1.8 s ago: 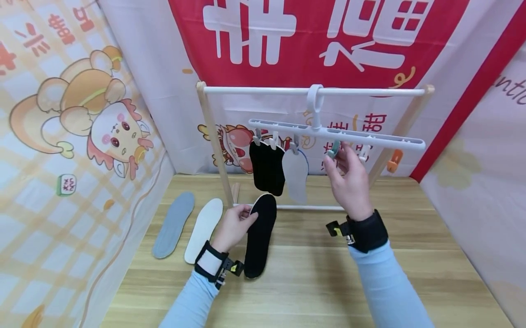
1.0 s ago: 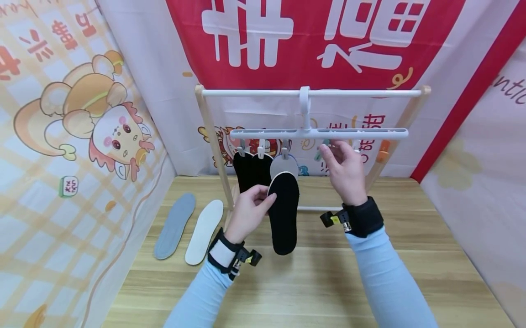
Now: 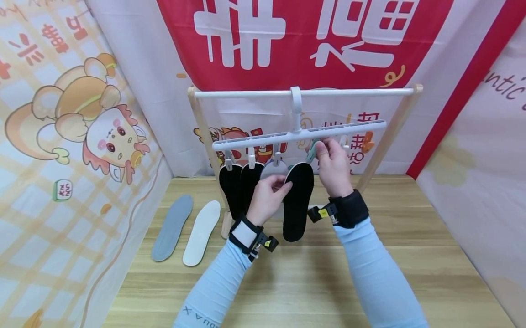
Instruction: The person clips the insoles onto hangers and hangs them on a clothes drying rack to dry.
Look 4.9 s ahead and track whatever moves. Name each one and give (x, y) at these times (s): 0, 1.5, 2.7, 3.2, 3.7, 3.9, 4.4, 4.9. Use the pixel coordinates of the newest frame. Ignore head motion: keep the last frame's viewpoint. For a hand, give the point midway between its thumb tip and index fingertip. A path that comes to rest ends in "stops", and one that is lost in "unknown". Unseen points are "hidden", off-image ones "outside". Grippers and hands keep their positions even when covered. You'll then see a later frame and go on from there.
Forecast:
black insole: (298, 200) (305, 193) (305, 182) (310, 178) stops
left hand: (287, 182) (295, 175) (291, 175) (291, 179) (284, 188) (277, 193) (244, 210) (212, 226)
right hand: (312, 140) (311, 140) (309, 143) (312, 146) (317, 159) (323, 168) (337, 196) (343, 214)

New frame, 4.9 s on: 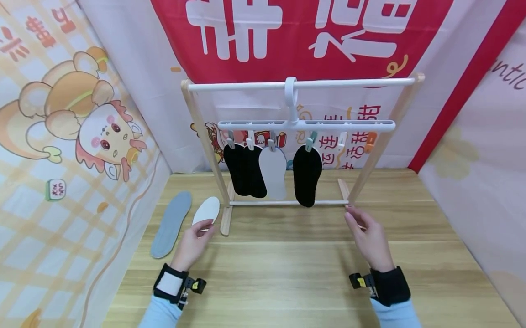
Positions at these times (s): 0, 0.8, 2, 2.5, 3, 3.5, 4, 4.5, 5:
white insole: (204, 217) (202, 228) (199, 222) (211, 218) (231, 223) (285, 235) (315, 219) (324, 205) (327, 201)
left hand: (210, 223) (195, 214) (192, 204) (201, 200) (219, 208) (275, 216) (303, 202) (312, 189) (315, 185)
right hand: (342, 210) (346, 221) (348, 201) (347, 178) (340, 156) (334, 141) (336, 134) stops

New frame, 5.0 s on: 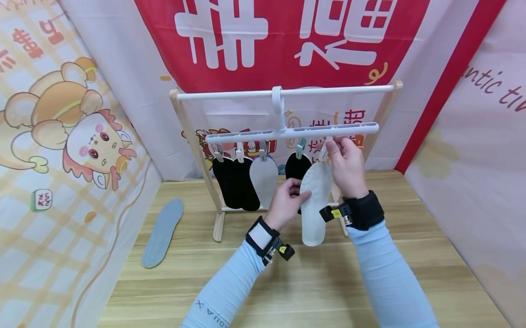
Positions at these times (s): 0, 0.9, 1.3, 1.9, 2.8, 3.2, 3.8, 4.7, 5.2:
white insole: (315, 202) (318, 197) (320, 195) (315, 189) (312, 182) (307, 185) stops
left hand: (304, 188) (308, 182) (309, 179) (304, 182) (297, 190) (282, 200) (214, 212) (162, 231) (155, 219)
right hand: (323, 138) (323, 138) (322, 137) (316, 139) (321, 144) (330, 158) (345, 186) (348, 222) (346, 227)

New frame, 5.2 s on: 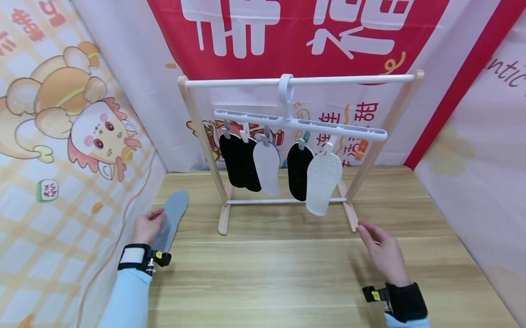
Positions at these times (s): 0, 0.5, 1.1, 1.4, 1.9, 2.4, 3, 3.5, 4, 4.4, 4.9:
blue-gray insole: (170, 220) (175, 217) (176, 221) (178, 221) (193, 213) (236, 220) (289, 226) (319, 224) (334, 222) (343, 216) (346, 215)
left hand: (161, 211) (161, 207) (164, 210) (166, 205) (182, 193) (223, 198) (274, 207) (303, 205) (318, 204) (325, 199) (327, 197)
right hand: (355, 224) (356, 224) (357, 224) (361, 219) (363, 205) (370, 181) (360, 163) (351, 157) (351, 153) (353, 151) (355, 149)

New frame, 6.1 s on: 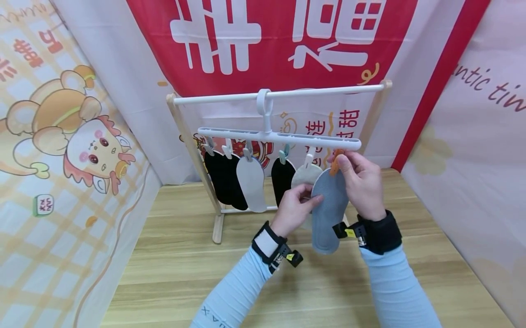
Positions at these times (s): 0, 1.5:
blue-gray insole: (329, 209) (331, 198)
left hand: (317, 193) (289, 198)

